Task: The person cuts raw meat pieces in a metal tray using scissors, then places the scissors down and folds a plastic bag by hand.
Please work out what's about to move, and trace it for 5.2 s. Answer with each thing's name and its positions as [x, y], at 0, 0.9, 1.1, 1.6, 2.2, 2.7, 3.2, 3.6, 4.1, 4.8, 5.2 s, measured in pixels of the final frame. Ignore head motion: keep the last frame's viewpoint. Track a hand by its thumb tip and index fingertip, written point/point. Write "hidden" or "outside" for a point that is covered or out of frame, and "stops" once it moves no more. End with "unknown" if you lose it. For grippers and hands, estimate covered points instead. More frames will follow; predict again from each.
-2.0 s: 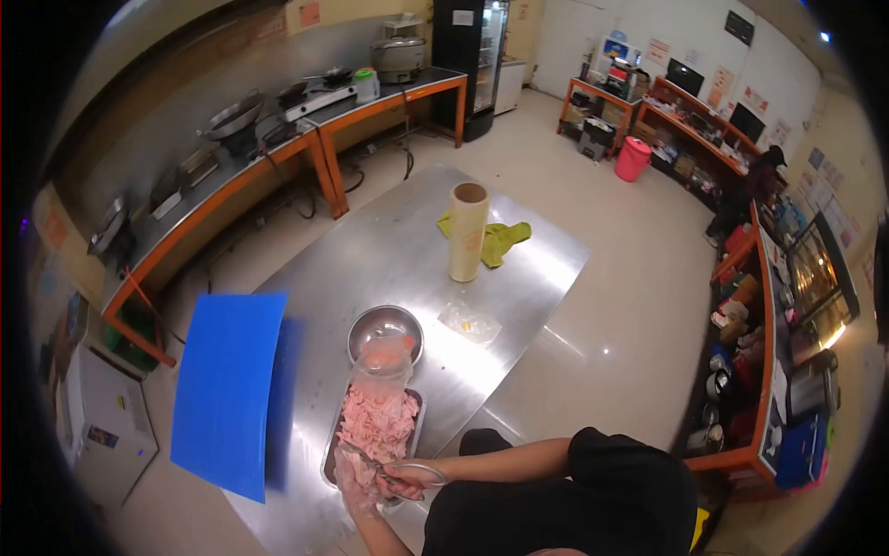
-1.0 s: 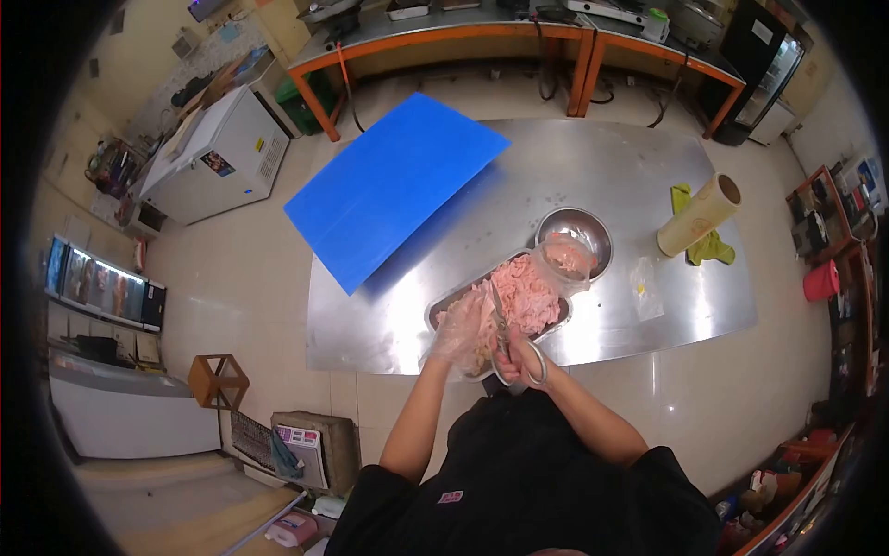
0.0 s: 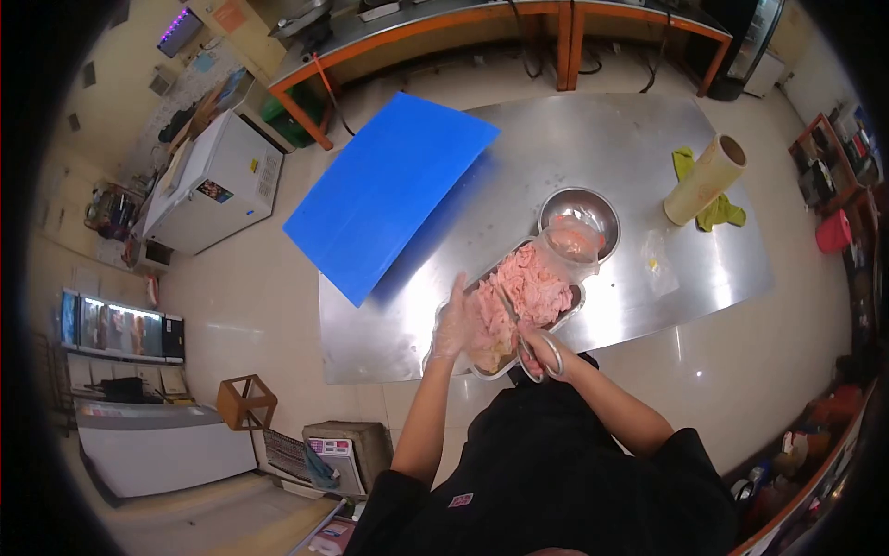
metal scissors: [522, 331] [508, 353] [506, 355] [505, 358] [502, 335] [524, 352] [570, 329] [628, 315] [657, 280] [693, 290] [686, 285]
clear plastic bag with meat: [571, 245] [571, 245] [571, 245] [571, 245] [571, 245] [571, 245] [571, 245] [571, 245] [571, 245] [583, 228] [589, 232]
left hand: [474, 299]/[463, 277] [462, 306]/[437, 285] [457, 311]/[431, 290] [464, 312]/[436, 289] [471, 311]/[441, 285] [485, 332]/[484, 318] [521, 290]/[522, 277] [493, 310]/[496, 308] [516, 293]/[514, 277] [595, 235]/[594, 232] [617, 216]/[608, 220]
right hand: [522, 321]/[515, 347] [517, 346]/[499, 367] [517, 348]/[500, 369] [503, 336]/[493, 363] [507, 327]/[499, 351] [522, 335]/[520, 362] [569, 328]/[565, 349] [628, 315]/[619, 337] [656, 283]/[648, 301] [691, 293]/[679, 309] [683, 290]/[674, 306]

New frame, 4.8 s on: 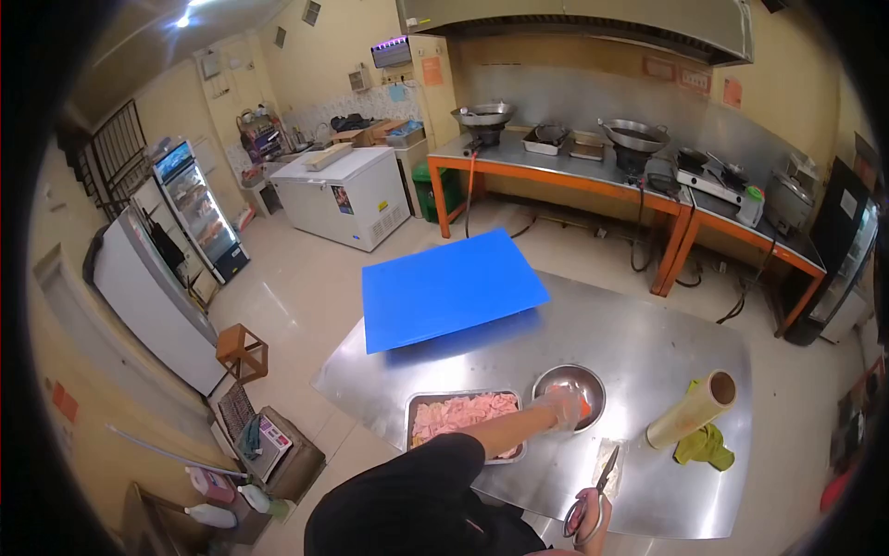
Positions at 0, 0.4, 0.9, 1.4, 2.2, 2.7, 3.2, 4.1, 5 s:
metal scissors: [599, 491] [594, 483] [572, 474] [551, 478] [459, 450] [446, 450] [447, 444] [426, 430] [415, 432]
raw meat piece: hidden hidden hidden hidden [419, 400] [415, 397] [426, 395] [440, 385] [422, 378]
left hand: [566, 417]/[568, 415] [581, 406]/[576, 407] [568, 414]/[565, 411] [512, 409]/[507, 404] [412, 387]/[418, 384] [422, 378]/[416, 378] [431, 382]/[433, 384] [437, 372]/[434, 380] [409, 361]/[411, 367]
right hand: [593, 490]/[578, 500] [587, 485]/[574, 495] [566, 474]/[556, 486] [537, 478]/[539, 480] [445, 455]/[452, 462] [431, 451]/[436, 460] [435, 441]/[437, 447] [433, 429]/[414, 432] [412, 432]/[405, 447]

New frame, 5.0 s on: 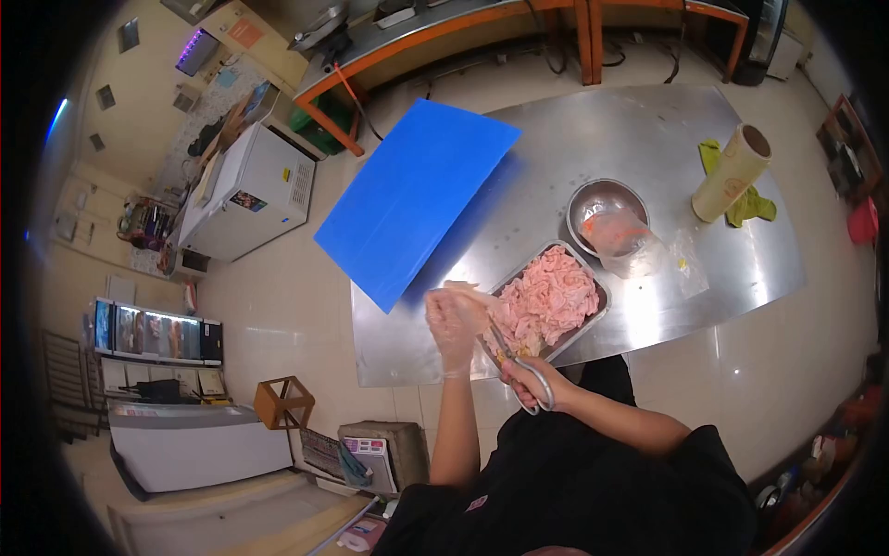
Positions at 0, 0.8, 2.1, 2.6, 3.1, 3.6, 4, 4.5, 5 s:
metal scissors: [507, 359] [512, 354] [531, 336] [515, 360] [506, 351] [511, 341] [520, 330] [538, 326] [527, 346]
raw meat piece: [474, 299] [480, 304] [494, 322] [495, 333] [488, 319] [492, 322] [498, 321] [492, 304] [484, 301]
left hand: [448, 292]/[453, 297] [461, 291]/[466, 296] [480, 312]/[488, 317] [491, 307]/[482, 289] [476, 324]/[476, 308] [495, 325]/[482, 300] [501, 312]/[489, 291] [476, 306]/[479, 316] [479, 300]/[481, 305]
right hand: [506, 361]/[509, 380] [504, 354]/[507, 371] [536, 326]/[522, 350] [516, 374]/[508, 378] [499, 367]/[503, 375] [503, 352]/[507, 360] [514, 333]/[517, 352] [536, 319]/[531, 343] [522, 343]/[516, 363]

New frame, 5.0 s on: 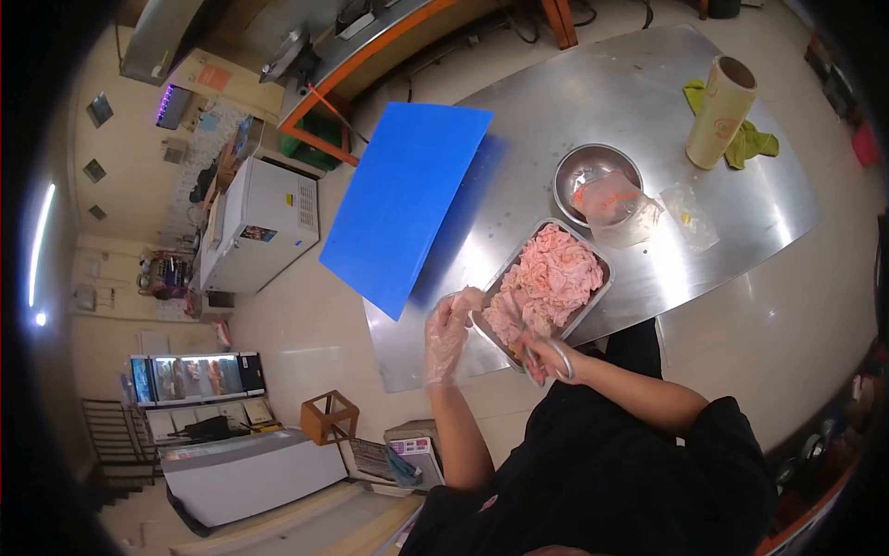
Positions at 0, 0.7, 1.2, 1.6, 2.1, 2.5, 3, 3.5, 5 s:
metal scissors: [528, 335] [511, 347] [509, 339] [525, 325] [539, 335] [524, 350] [521, 381] [544, 353] [721, 269]
clear plastic bag with meat: [615, 207] [615, 207] [615, 207] [615, 207] [615, 207] [615, 207] [615, 207] [615, 207] [595, 208]
raw meat piece: [472, 299] [490, 311] [485, 319] [495, 323] [488, 313] hidden hidden hidden hidden
left hand: [466, 299]/[471, 303] [488, 315]/[493, 319] [486, 328]/[489, 333] [491, 326]/[496, 336] [462, 310]/[485, 306] [482, 299]/[451, 292] [403, 324]/[419, 274] [403, 324]/[414, 253] [612, 200]/[618, 199]
right hand: [522, 333]/[521, 353] [514, 339]/[506, 360] [506, 341]/[512, 365] [527, 309]/[522, 344] [518, 354]/[529, 348] [505, 379]/[514, 340] [513, 403]/[514, 378] [517, 370]/[525, 350] [709, 278]/[710, 263]

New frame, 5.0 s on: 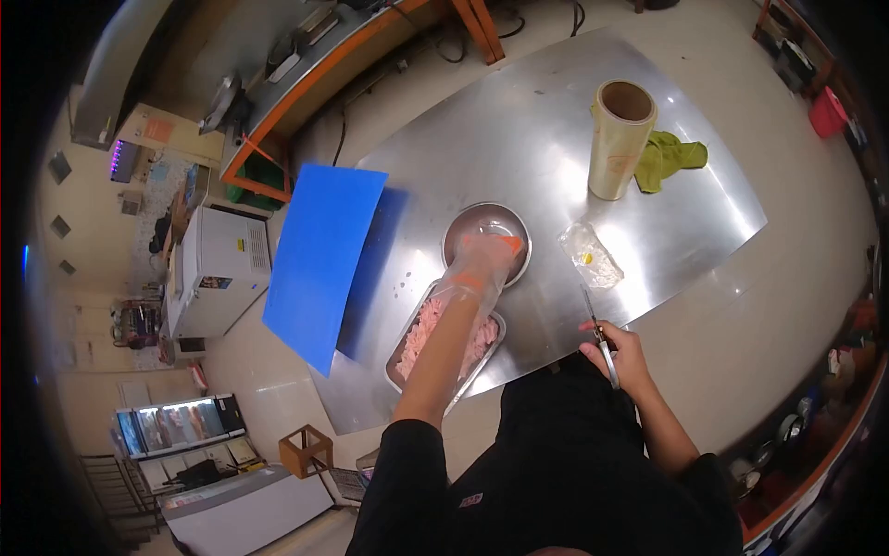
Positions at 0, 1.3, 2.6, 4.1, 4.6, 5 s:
metal scissors: [599, 334] [543, 332] [440, 395] [389, 399] [413, 384] [421, 402]
clear plastic bag with meat: [476, 271] [488, 300] stops
left hand: [493, 260]/[501, 258] [507, 295]/[505, 291] [384, 380]/[401, 380] [363, 391]/[373, 391] [352, 386]/[365, 387] [356, 387]/[361, 384]
right hand: [582, 346]/[586, 329] [529, 339]/[524, 340] [432, 409]/[438, 410] [385, 408]/[396, 417] [404, 391]/[416, 402] [412, 417]/[424, 409]

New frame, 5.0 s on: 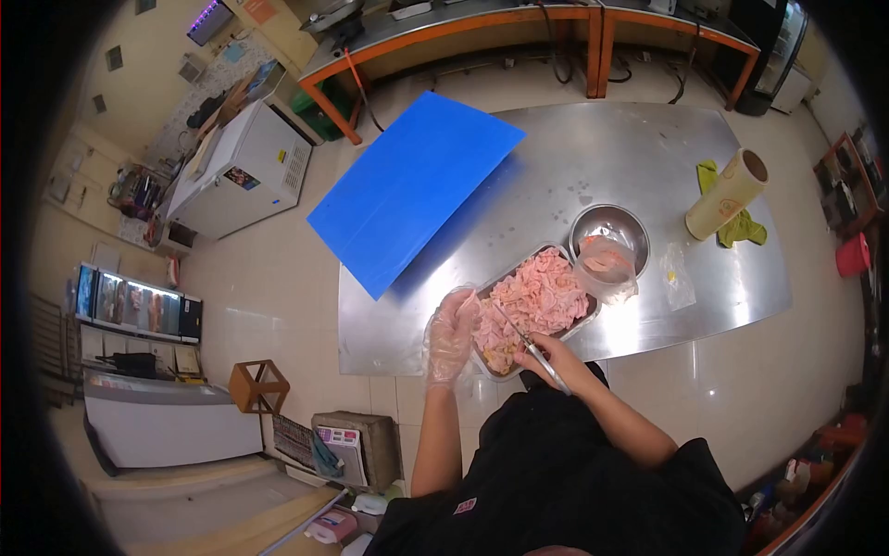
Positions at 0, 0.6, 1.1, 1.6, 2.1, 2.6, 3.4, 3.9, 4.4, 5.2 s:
metal scissors: [529, 345] [530, 354] [522, 348] [529, 346] [533, 336] [532, 339] [509, 350] [518, 333] [596, 340] [707, 308]
raw meat piece: [475, 309] [471, 312] [470, 313] [476, 318] [516, 280] [515, 311] [485, 333] [492, 333] hidden hidden
left hand: [473, 302]/[476, 302] [472, 305]/[474, 308] [470, 310]/[472, 310] [460, 311]/[471, 306] [511, 275]/[502, 268] [518, 309]/[511, 308] [493, 337]/[491, 336] [500, 342]/[496, 343] [498, 326]/[496, 324] [612, 261]/[615, 257]
right hand: [516, 358]/[523, 355] [517, 366]/[523, 359] [509, 365]/[519, 355] [514, 358]/[525, 355] [543, 344]/[514, 349] [543, 342]/[517, 355] [507, 354]/[507, 377] [518, 328]/[514, 357] [587, 349]/[585, 350] [707, 312]/[693, 323]

